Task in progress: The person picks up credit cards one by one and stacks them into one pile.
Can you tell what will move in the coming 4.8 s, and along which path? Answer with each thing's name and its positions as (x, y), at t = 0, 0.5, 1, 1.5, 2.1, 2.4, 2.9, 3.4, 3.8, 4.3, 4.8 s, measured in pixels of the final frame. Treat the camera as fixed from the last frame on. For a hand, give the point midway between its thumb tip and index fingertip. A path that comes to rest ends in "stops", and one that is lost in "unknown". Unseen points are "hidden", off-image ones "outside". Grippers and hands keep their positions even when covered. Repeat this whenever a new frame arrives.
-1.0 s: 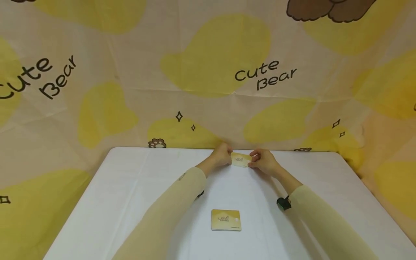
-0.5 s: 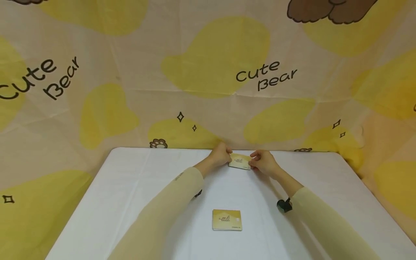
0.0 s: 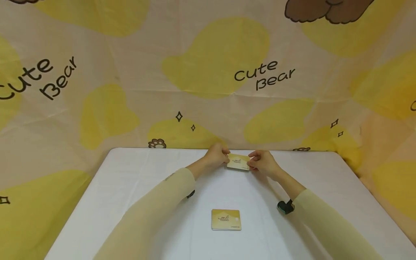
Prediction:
yellow credit card: (239, 162) (237, 165) (234, 169) (230, 174) (229, 181) (228, 184) (226, 189) (226, 197) (225, 204) (225, 212) (226, 216)
left hand: (228, 158) (226, 162) (221, 166) (218, 171) (216, 178) (215, 182) (214, 187) (212, 194) (211, 202) (212, 210) (213, 215)
right hand: (246, 161) (245, 163) (242, 167) (238, 172) (237, 178) (235, 181) (235, 185) (234, 193) (233, 200) (233, 210) (233, 214)

